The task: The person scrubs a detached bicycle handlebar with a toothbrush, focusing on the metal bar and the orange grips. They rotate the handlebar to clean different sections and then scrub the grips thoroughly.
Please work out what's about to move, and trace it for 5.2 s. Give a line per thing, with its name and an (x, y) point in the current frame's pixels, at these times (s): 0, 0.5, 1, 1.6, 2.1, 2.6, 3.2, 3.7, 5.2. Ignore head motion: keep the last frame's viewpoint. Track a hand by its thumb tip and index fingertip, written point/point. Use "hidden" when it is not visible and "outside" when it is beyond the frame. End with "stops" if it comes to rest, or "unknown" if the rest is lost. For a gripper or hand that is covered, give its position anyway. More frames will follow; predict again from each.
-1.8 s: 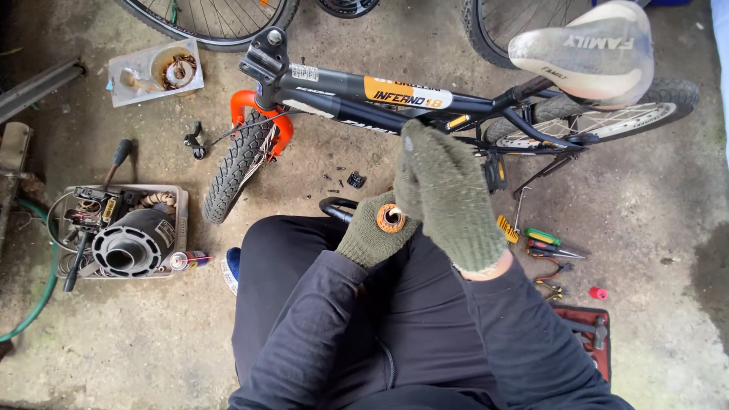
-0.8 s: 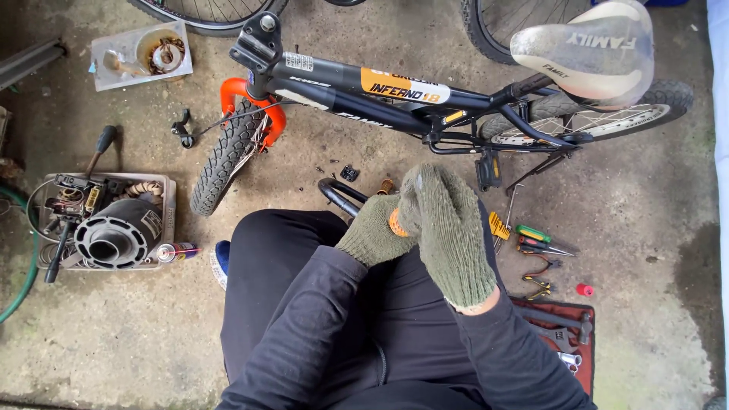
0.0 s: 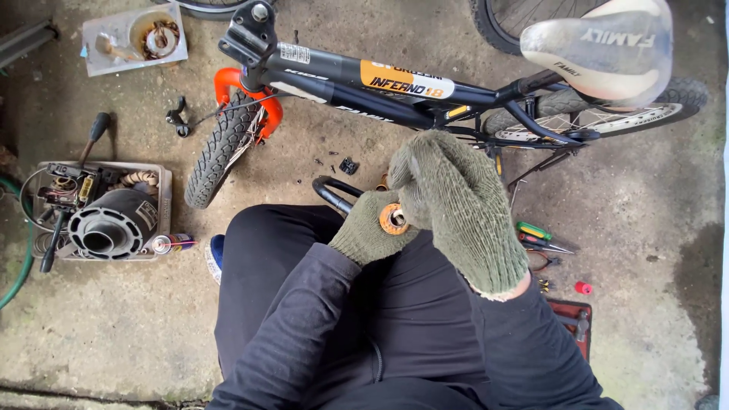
white and teal toothbrush: (399, 215) (426, 211) (459, 200) (427, 236) (462, 252) (460, 251) (438, 235) (426, 210) (459, 224)
left hand: (413, 228)/(406, 219) (425, 210)/(437, 190) (417, 212)/(411, 198) (414, 219)/(416, 201) (418, 222)/(419, 200) (418, 220)/(420, 194) (416, 225)/(409, 213) (418, 225)/(415, 209) (422, 216)/(409, 209)
right hand: (421, 153)/(399, 172) (418, 202)/(419, 161) (441, 179)/(419, 162) (420, 221)/(399, 213) (418, 248)/(395, 232) (419, 258)/(388, 245) (430, 228)/(408, 206) (396, 203)/(370, 188) (487, 198)/(487, 146)

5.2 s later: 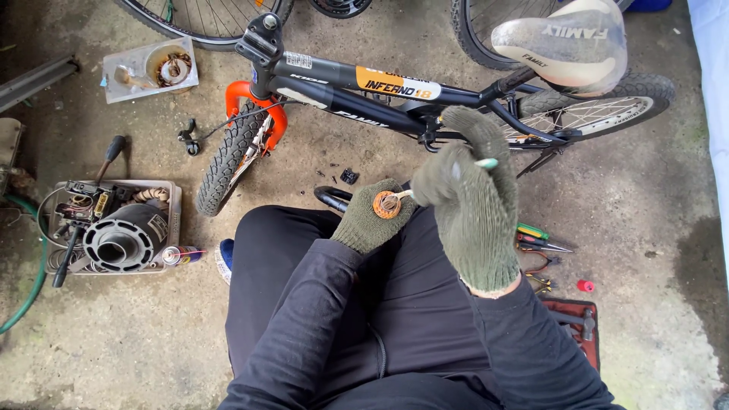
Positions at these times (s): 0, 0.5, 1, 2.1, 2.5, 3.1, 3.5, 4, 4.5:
white and teal toothbrush: (433, 183) (402, 181) (392, 175) (404, 183) (403, 185) (408, 185) (404, 182) (394, 188) (405, 184)
right hand: (454, 158)/(451, 114) (390, 182)/(392, 159) (373, 173)/(378, 156) (383, 172)/(392, 164) (376, 170)/(387, 161) (382, 163)/(395, 156) (378, 165)/(388, 159) (369, 178)/(380, 171) (393, 164)/(396, 159)

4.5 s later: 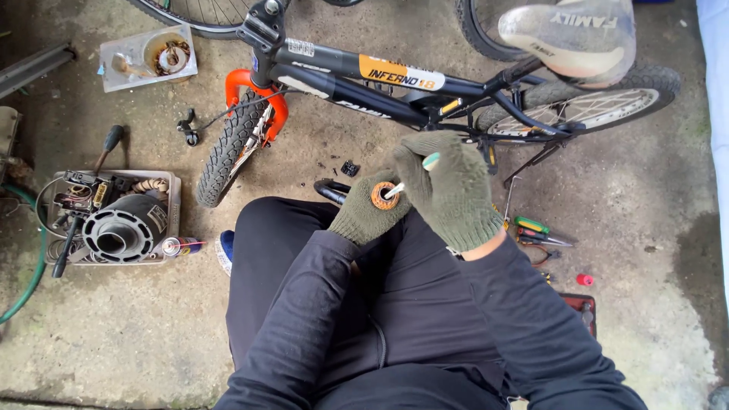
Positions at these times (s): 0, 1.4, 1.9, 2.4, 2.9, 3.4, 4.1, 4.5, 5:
white and teal toothbrush: (409, 179) (390, 198) (388, 200) (400, 182) (406, 177) (389, 193) (406, 176) (405, 183) (406, 185)
right hand: (397, 158)/(400, 153) (396, 158)/(399, 188) (394, 157)/(393, 182) (441, 126)/(420, 161) (466, 117)/(441, 150) (473, 112)/(452, 148) (467, 113)/(446, 152) (464, 126)/(436, 161) (456, 141)/(438, 172)

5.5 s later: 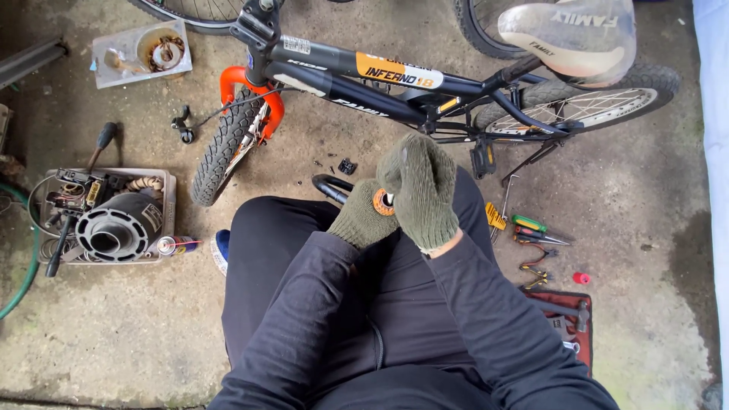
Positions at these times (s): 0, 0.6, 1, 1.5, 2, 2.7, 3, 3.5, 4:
white and teal toothbrush: (391, 197) (398, 192) (404, 189) (413, 184) (413, 178) (415, 183) (417, 186) (419, 191) hidden
left hand: (405, 213)/(396, 209) (403, 208)/(390, 208) (395, 214)/(384, 209) (406, 208)/(397, 198) (405, 209)/(401, 195) (407, 210)/(404, 174) (411, 214)/(409, 164) (409, 212)/(404, 195) (405, 211)/(399, 201)
right hand: (400, 163)/(418, 141) (373, 162)/(355, 169) (336, 234)/(333, 251) (387, 163)/(379, 185) (410, 125)/(397, 180) (396, 154)/(370, 185) (397, 170)/(390, 171) (408, 156)/(387, 194) (388, 155)/(366, 179)

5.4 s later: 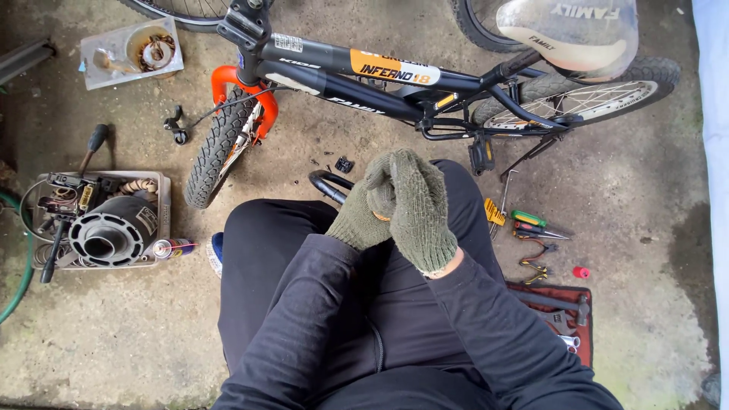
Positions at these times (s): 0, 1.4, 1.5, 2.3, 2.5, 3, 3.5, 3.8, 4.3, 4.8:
white and teal toothbrush: hidden (382, 208) hidden hidden hidden (427, 219) (418, 202) (419, 218) (390, 209) (405, 201)
left hand: (405, 211)/(400, 197) (402, 222)/(397, 203) (397, 209)/(386, 208) (403, 221)/(400, 209) (407, 232)/(412, 198) (405, 232)/(405, 207) (412, 228)/(408, 213) (411, 231)/(407, 214) (415, 221)/(402, 215) (418, 224)/(409, 212)
right hand: (417, 149)/(379, 162) (409, 200)/(396, 231) (401, 206)/(394, 230) (427, 184)/(406, 210) (385, 190)/(383, 203) (409, 209)/(400, 210) (419, 165)/(396, 190) (409, 189)/(399, 210) (414, 157)/(384, 173) (427, 143)/(390, 166)

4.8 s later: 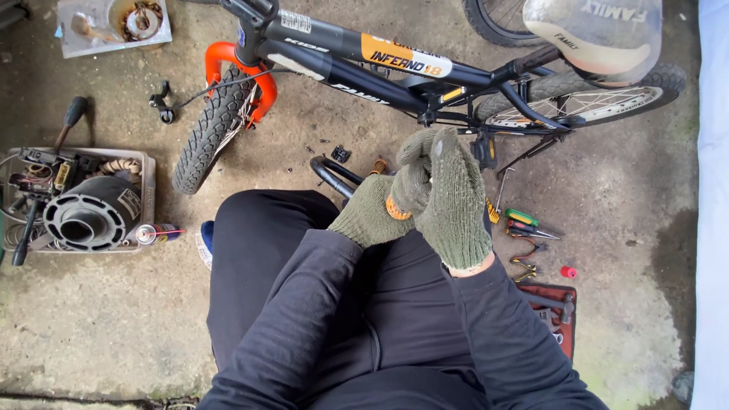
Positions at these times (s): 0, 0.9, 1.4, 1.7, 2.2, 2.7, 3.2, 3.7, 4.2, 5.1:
white and teal toothbrush: (418, 195) (450, 180) (449, 177) (444, 189) (448, 175) (441, 184) (416, 188) (428, 143) (432, 187) (428, 195)
left hand: (419, 217)/(410, 203) (421, 213)/(415, 199) (415, 204)/(410, 193) (415, 210)/(411, 195) (413, 206)/(406, 197) (418, 208)/(413, 193) (413, 213)/(406, 202) (415, 203)/(407, 197) (409, 195)/(399, 187) (410, 208)/(410, 192)
right hand: (449, 136)/(405, 158) (422, 156)/(401, 154) (427, 162)/(404, 134) (423, 171)/(404, 162) (439, 152)/(408, 161) (413, 167)/(387, 177) (413, 161)/(404, 149) (402, 137)/(388, 156) (487, 161)/(454, 168) (450, 162)/(420, 176)

